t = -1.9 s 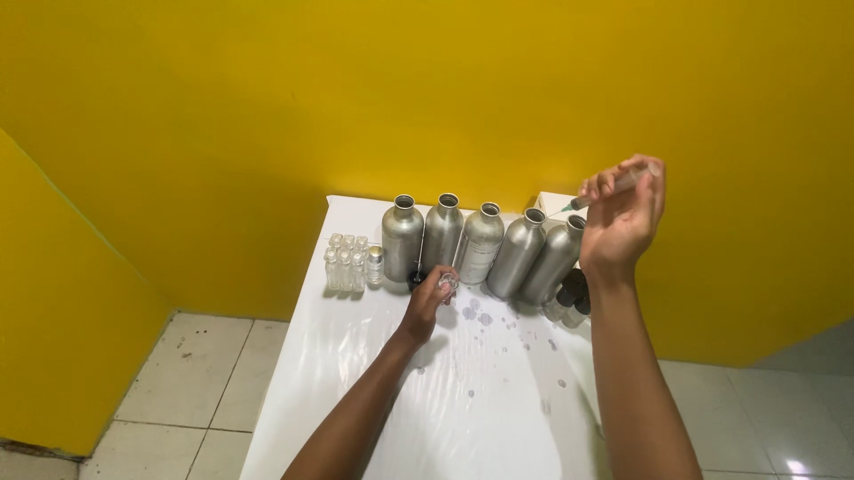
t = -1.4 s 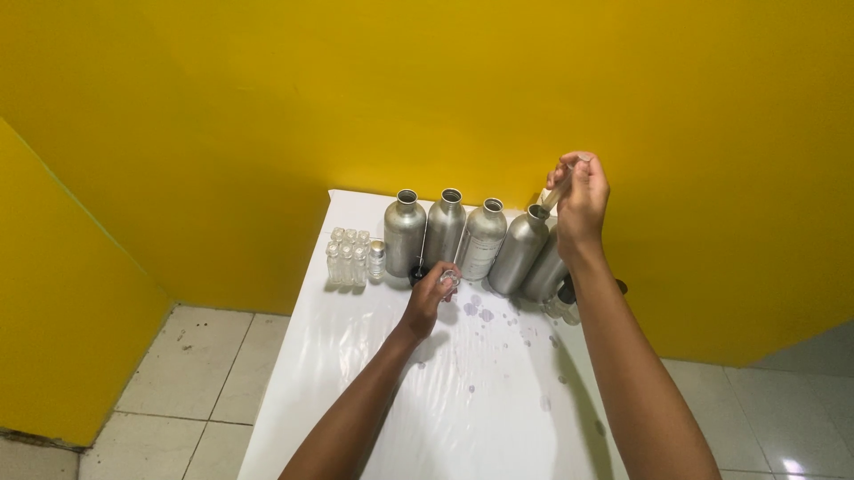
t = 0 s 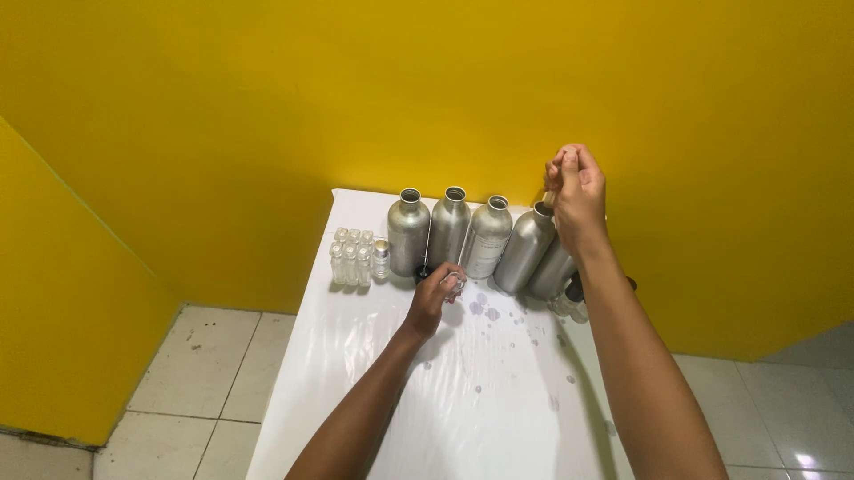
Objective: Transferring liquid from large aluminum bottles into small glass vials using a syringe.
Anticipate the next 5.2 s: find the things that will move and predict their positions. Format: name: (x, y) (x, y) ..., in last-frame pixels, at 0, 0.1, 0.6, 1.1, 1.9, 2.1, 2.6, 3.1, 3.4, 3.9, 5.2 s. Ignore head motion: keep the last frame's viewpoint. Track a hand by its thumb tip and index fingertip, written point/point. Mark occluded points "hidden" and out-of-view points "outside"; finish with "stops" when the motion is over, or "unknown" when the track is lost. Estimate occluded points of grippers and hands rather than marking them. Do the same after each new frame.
clear syringe with green needle hub: (558, 183) (558, 184) (617, 175) (542, 262) (533, 268) (533, 268) (530, 270) (531, 271) (531, 271) (531, 271) (552, 250)
left hand: (453, 276)/(465, 282) (453, 276)/(466, 281) (468, 284)/(467, 271) (471, 287)/(466, 277) (472, 292)/(467, 276) (468, 287)/(467, 275) (470, 290)/(470, 274) (466, 284)/(473, 275) (476, 292)/(472, 275) (473, 293)/(469, 276) (469, 295)/(463, 278)
right hand: (569, 149)/(557, 157) (573, 146)/(560, 156) (703, 166)/(640, 144) (597, 252)/(559, 267) (584, 255)/(548, 272) (584, 259)/(552, 275) (580, 257)/(548, 275) (580, 258)/(550, 276) (577, 257)/(551, 274) (577, 257)/(552, 274) (605, 243)/(568, 238)

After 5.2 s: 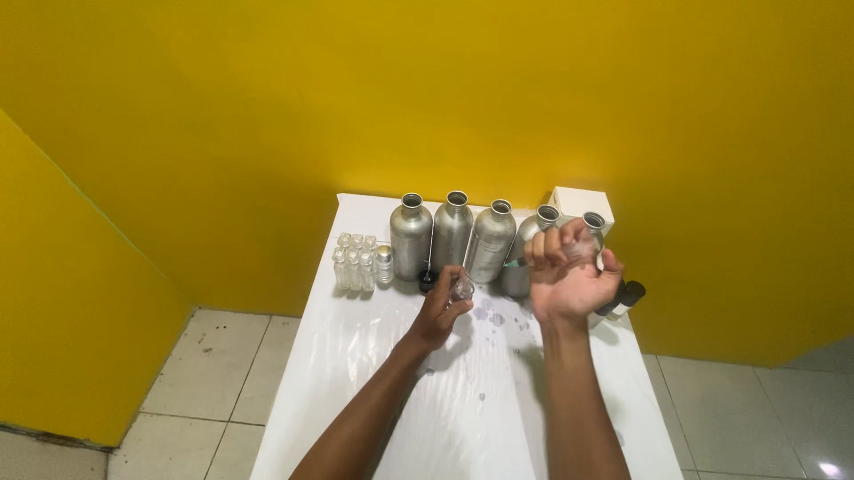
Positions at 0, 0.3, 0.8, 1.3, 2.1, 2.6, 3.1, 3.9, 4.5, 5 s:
clear syringe with green needle hub: (556, 255) (622, 197) (576, 175) (563, 187) (556, 184) (559, 182) (563, 186) (615, 216) (550, 273) (545, 273)
right hand: (611, 248)/(573, 242) (666, 184)/(649, 171) (596, 149)/(579, 148) (578, 156)/(564, 162) (569, 150)/(560, 158) (576, 146)/(562, 156) (579, 148)/(564, 160) (700, 221)/(611, 183) (608, 265)/(567, 286) (600, 266)/(561, 285)

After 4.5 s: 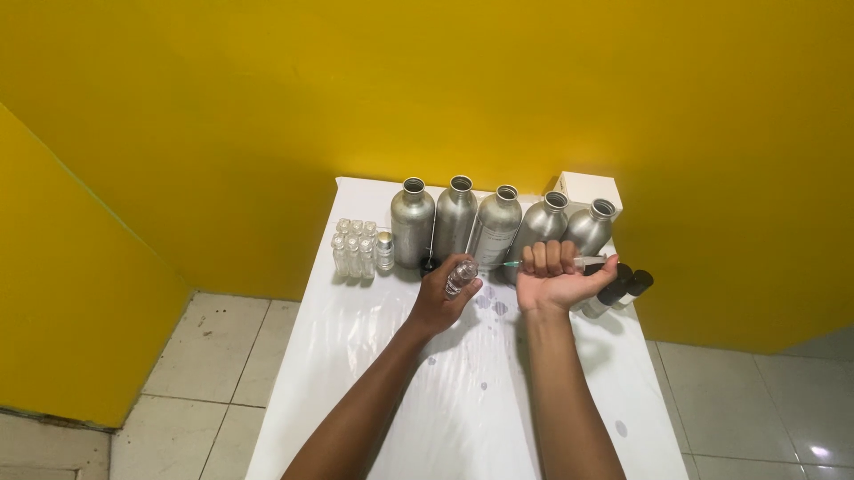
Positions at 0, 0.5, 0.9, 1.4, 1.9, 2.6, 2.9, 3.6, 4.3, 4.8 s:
clear syringe with green needle hub: (556, 263) (551, 263) (551, 263) (551, 263) (551, 265) (548, 265) (549, 264) (549, 263) (548, 265) (607, 241)
left hand: (479, 283)/(476, 267) (484, 285)/(478, 268) (484, 286)/(477, 272) (481, 284)/(480, 271) (477, 280)/(480, 270) (474, 279)/(482, 268) (479, 282)/(483, 268) (485, 286)/(482, 269) (483, 286)/(485, 273) (462, 277)/(475, 268)
right hand: (618, 255)/(574, 276) (609, 256)/(567, 275) (608, 255)/(568, 276) (611, 252)/(567, 274) (608, 256)/(569, 277) (602, 255)/(567, 276) (603, 253)/(568, 275) (602, 250)/(570, 274) (597, 253)/(568, 274) (663, 245)/(622, 233)

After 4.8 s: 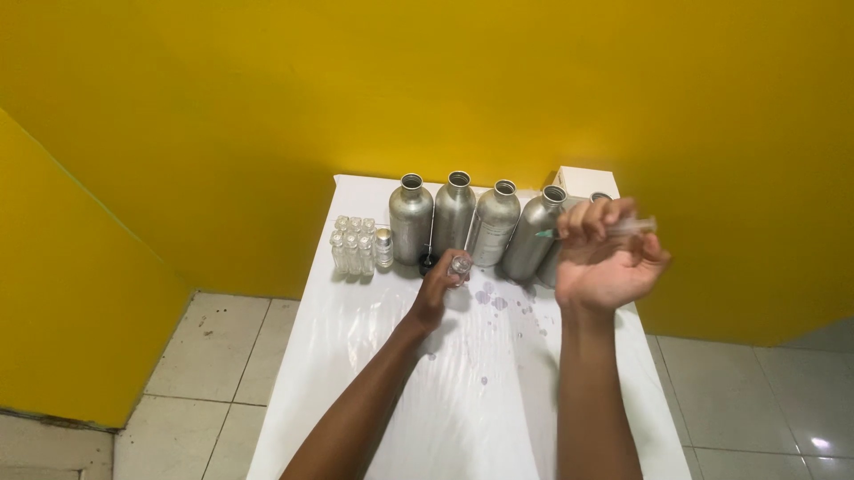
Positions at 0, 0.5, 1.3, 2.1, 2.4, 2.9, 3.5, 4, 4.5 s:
clear syringe with green needle hub: (602, 231) (626, 150) (569, 165) (564, 164) (565, 160) (567, 161) (573, 156) (632, 168) (544, 247)
right hand: (657, 233)/(616, 222) (665, 129)/(636, 126) (584, 142)/(571, 138) (585, 130)/(573, 135) (585, 126)/(570, 131) (589, 119)/(575, 128) (600, 108)/(585, 121) (731, 163)/(632, 166) (604, 237)/(562, 257)

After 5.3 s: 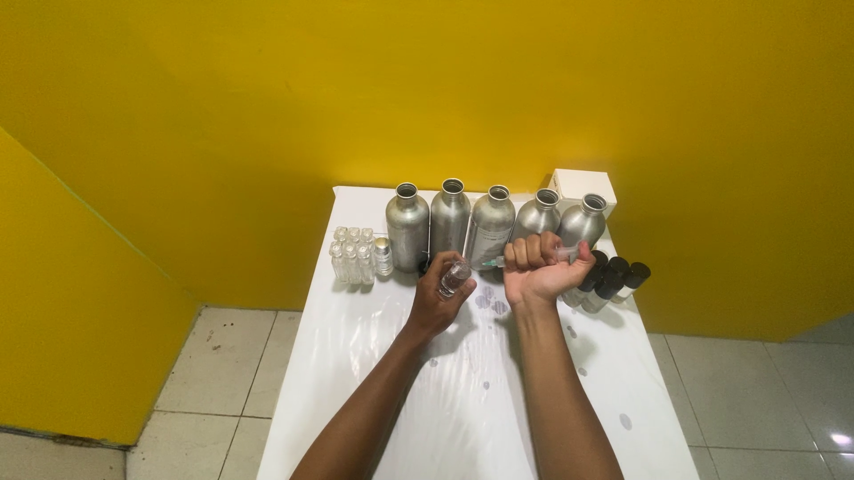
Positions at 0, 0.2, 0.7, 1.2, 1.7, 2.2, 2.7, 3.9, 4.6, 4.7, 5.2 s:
clear syringe with green needle hub: (538, 257) (537, 256) (536, 256) (535, 257) (534, 257) (534, 257) (532, 257) (587, 155) (557, 171) (558, 171) (563, 164)
right hand: (591, 242)/(556, 265) (598, 242)/(556, 265) (594, 240)/(556, 264) (588, 239)/(557, 263) (585, 240)/(556, 264) (581, 240)/(555, 263) (577, 242)/(554, 263) (612, 126)/(587, 129) (570, 137)/(550, 146) (570, 139)/(555, 146) (581, 128)/(562, 139)

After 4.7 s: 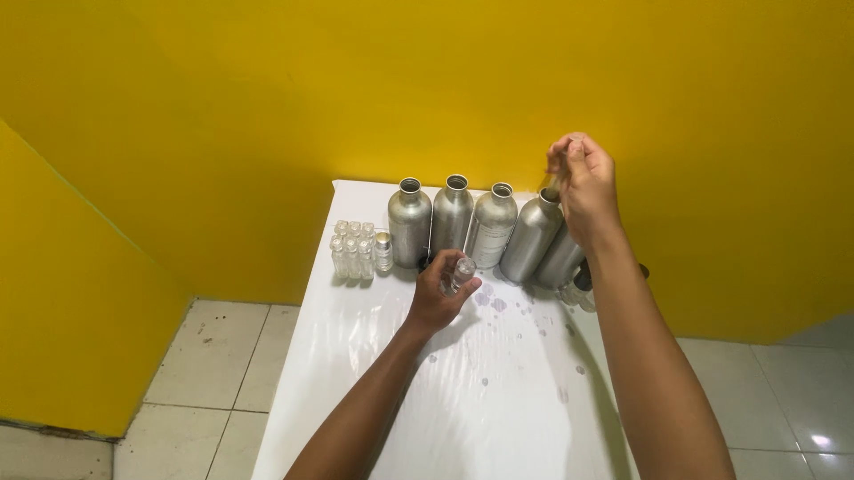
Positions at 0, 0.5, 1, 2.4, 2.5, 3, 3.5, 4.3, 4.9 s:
clear syringe with green needle hub: (560, 169) (566, 162) (561, 167) (538, 259) stops
left hand: (482, 281)/(466, 261) (482, 281)/(466, 262) (482, 280)/(468, 261) (474, 274)/(467, 270) (475, 275)/(467, 271) (464, 276)/(469, 268) (479, 281)/(469, 262) stops
right hand: (574, 137)/(558, 144) (584, 127)/(566, 138) (580, 128)/(565, 139) (598, 248)/(557, 268) (594, 247)/(555, 269) (594, 247)/(558, 268) (598, 245)/(560, 267) (594, 243)/(559, 266) (594, 239)/(564, 263)

